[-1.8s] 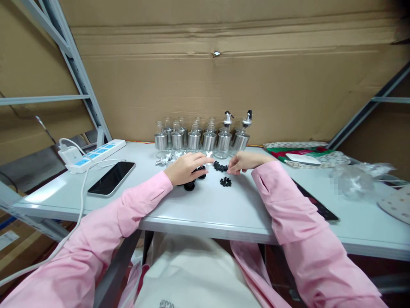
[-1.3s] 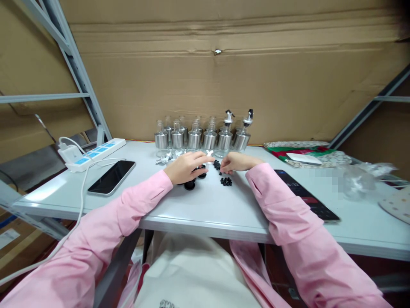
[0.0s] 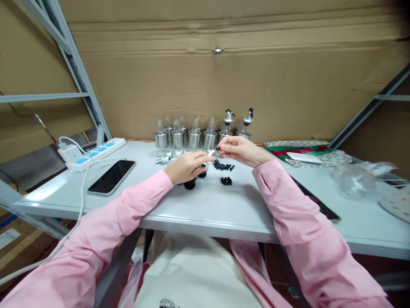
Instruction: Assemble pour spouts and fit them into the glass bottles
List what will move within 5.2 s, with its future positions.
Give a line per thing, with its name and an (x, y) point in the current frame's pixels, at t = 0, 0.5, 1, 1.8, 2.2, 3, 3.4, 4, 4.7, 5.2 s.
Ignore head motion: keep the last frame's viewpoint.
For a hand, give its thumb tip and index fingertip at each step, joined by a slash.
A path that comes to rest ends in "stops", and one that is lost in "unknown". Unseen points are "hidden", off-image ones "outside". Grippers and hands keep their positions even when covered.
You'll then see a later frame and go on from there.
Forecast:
white spout body: (211, 153) (212, 154) (212, 152) (212, 154) (210, 155) (217, 142) (211, 142) (210, 145) (213, 147) (211, 149)
round black stopper: hidden hidden hidden hidden hidden (193, 159) (196, 149) (204, 147) (207, 150) (206, 151)
left hand: (207, 168)/(214, 161) (208, 169)/(215, 162) (208, 168)/(215, 159) (209, 170)/(216, 162) (204, 165)/(206, 155) (194, 154)/(196, 155) (194, 144)/(192, 148) (202, 151)/(198, 146) (205, 154)/(200, 149) (204, 154)/(209, 143)
right hand: (220, 147)/(219, 148) (219, 149)/(220, 152) (216, 148)/(207, 148) (217, 151)/(209, 153) (212, 147)/(211, 151) (219, 137)/(220, 140) (216, 143)/(217, 140) (215, 144)/(214, 141) (215, 146)/(216, 144) (214, 147)/(216, 146)

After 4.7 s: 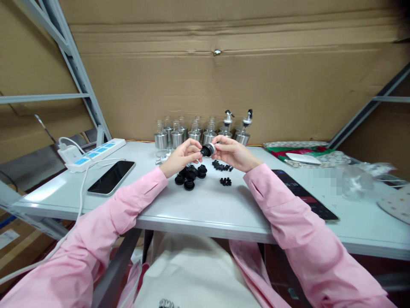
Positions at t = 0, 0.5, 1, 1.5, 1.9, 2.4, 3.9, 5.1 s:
white spout body: (212, 148) (210, 149) (210, 149) hidden hidden hidden (201, 162) (203, 151)
round black stopper: (206, 151) (205, 152) (205, 150) (200, 148) (201, 150) (200, 152) (199, 157) hidden
left hand: (204, 154)/(199, 150) (204, 155)/(208, 144) (205, 153)/(206, 145) (203, 151)/(198, 145) (201, 155)/(199, 148) (200, 157)/(199, 150) (199, 163)/(197, 156) (199, 164)/(205, 161)
right hand: (214, 146)/(215, 145) (213, 148)/(215, 146) (212, 148)/(213, 146) (203, 153)/(204, 149) (204, 154)/(203, 149) (203, 158)/(201, 151) (202, 163)/(204, 157) (228, 164)/(229, 165)

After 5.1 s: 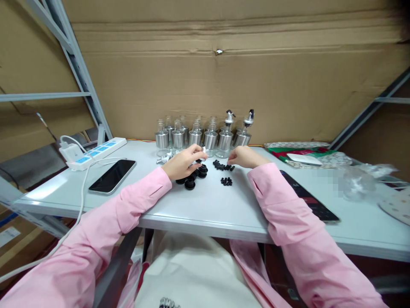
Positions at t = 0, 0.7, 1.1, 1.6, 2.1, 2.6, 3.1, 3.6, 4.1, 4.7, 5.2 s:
white spout body: (204, 151) (202, 151) (205, 154) (199, 145) (199, 146) (199, 156) (199, 156) (199, 155) (199, 159) (195, 153) (194, 154)
black spout lever: (230, 165) (217, 157) (207, 156) (201, 153) (201, 152) (207, 152) (205, 151) (204, 153) (209, 199) (209, 207) (208, 161)
left hand: (200, 164)/(206, 161) (195, 161)/(205, 162) (204, 166)/(205, 163) (202, 155)/(202, 154) (202, 157)/(202, 154) (200, 165)/(203, 142) (200, 165)/(206, 142) (199, 162)/(205, 144) (197, 161)/(203, 150) (197, 157)/(201, 146) (198, 155)/(197, 153)
right hand: (229, 163)/(229, 165) (221, 156)/(221, 157) (207, 160)/(208, 161) (205, 154)/(203, 155) (205, 151)/(206, 147) (206, 150)/(202, 146) (207, 154)/(200, 146) (205, 158)/(199, 149) (200, 160)/(200, 159) (206, 206)/(206, 202) (204, 157)/(209, 157)

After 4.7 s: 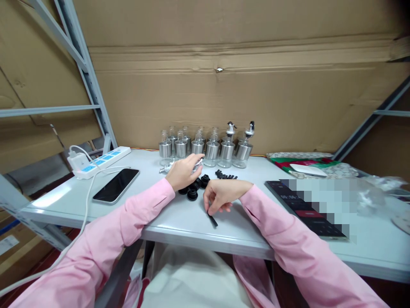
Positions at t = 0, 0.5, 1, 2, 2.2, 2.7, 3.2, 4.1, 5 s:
white spout body: (198, 163) (197, 165) (198, 168) (197, 167) (198, 167) (198, 165) (202, 171) (200, 173) (203, 165)
black spout lever: (212, 220) (211, 172) (205, 164) (205, 163) (204, 163) (205, 164) (204, 165) (204, 168) (202, 156)
left hand: (200, 167)/(204, 157) (200, 166)/(200, 164) (204, 168)/(203, 166) (203, 167)/(201, 167) (203, 167)/(203, 162) (204, 165)/(207, 161) (206, 163)/(203, 162) (207, 165)/(203, 167) (202, 161)/(203, 153)
right hand: (209, 218)/(209, 214) (207, 168)/(211, 168) (204, 165)/(203, 161) (206, 165)/(205, 161) (206, 166)/(206, 162) (206, 164)/(207, 158) (203, 170)/(205, 165) (201, 175)/(204, 168) (204, 163)/(206, 163)

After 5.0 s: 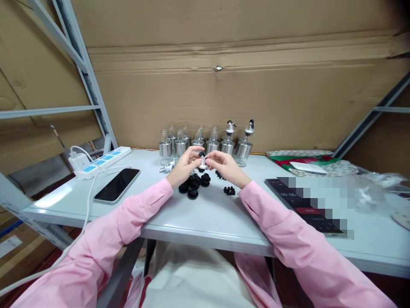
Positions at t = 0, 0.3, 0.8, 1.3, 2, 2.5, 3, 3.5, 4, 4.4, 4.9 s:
white spout body: (203, 163) (205, 166) (208, 163) (210, 165) (236, 142) (251, 135) (250, 136) (236, 147) (220, 148) (223, 151) (224, 153)
round black stopper: (202, 169) (208, 170) (213, 165) (216, 165) hidden hidden hidden (236, 157) (220, 157) (223, 159) (224, 160)
black spout lever: (202, 155) (199, 159) (199, 160) (201, 165) (237, 137) hidden hidden hidden (215, 142) (222, 140) (229, 142)
glass bottle with steel sleeve: (213, 145) (213, 145) (213, 145) (213, 145) (213, 145) (217, 146) (222, 170) (213, 184) (211, 186) (216, 187) (216, 187)
left hand: (202, 159)/(203, 151) (203, 163)/(202, 160) (204, 164)/(200, 162) (205, 169)/(200, 166) (210, 140)/(214, 133) (224, 125)/(220, 123) (228, 149)/(221, 151) (224, 169)/(221, 158) (223, 172)/(217, 149) (219, 174)/(217, 156) (219, 173)/(217, 155)
right hand: (204, 162)/(206, 161) (205, 161)/(204, 161) (206, 169)/(206, 160) (207, 168)/(209, 163) (230, 141)/(229, 140) (250, 132)/(248, 134) (246, 131)/(250, 136) (234, 130)/(235, 129) (225, 127)/(219, 138) (228, 123)/(215, 148) (229, 124)/(222, 147)

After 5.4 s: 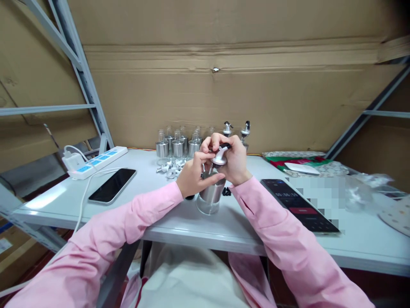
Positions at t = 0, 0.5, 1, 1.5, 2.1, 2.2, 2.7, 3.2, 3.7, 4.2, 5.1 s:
white spout body: (219, 157) (213, 111) (212, 128) stops
round black stopper: (218, 164) (214, 119) (212, 134) stops
black spout lever: (225, 146) (212, 103) (213, 122) stops
glass bottle with steel sleeve: (211, 190) (217, 144) (210, 150) stops
white spout body: hidden hidden hidden hidden hidden hidden (195, 161) (203, 160) (204, 160) (208, 162) (210, 166)
left hand: (222, 176)/(211, 157) (214, 127)/(209, 117) (211, 137)/(209, 130) (208, 142)/(212, 128) (193, 165)/(192, 168) (194, 165)/(192, 171) (197, 167)/(193, 163) (201, 162)/(197, 163) (202, 165)/(198, 164) (205, 172)/(206, 161) (207, 175)/(213, 169)
right hand: (224, 130)/(218, 150) (264, 119)/(250, 133) (244, 131)/(239, 139) (234, 137)/(234, 143) (232, 141)/(234, 145) (232, 141)/(233, 146) (229, 141)/(231, 146) (210, 164)/(210, 160) (209, 167)/(209, 161) (213, 155)/(213, 157) (211, 162)/(212, 161)

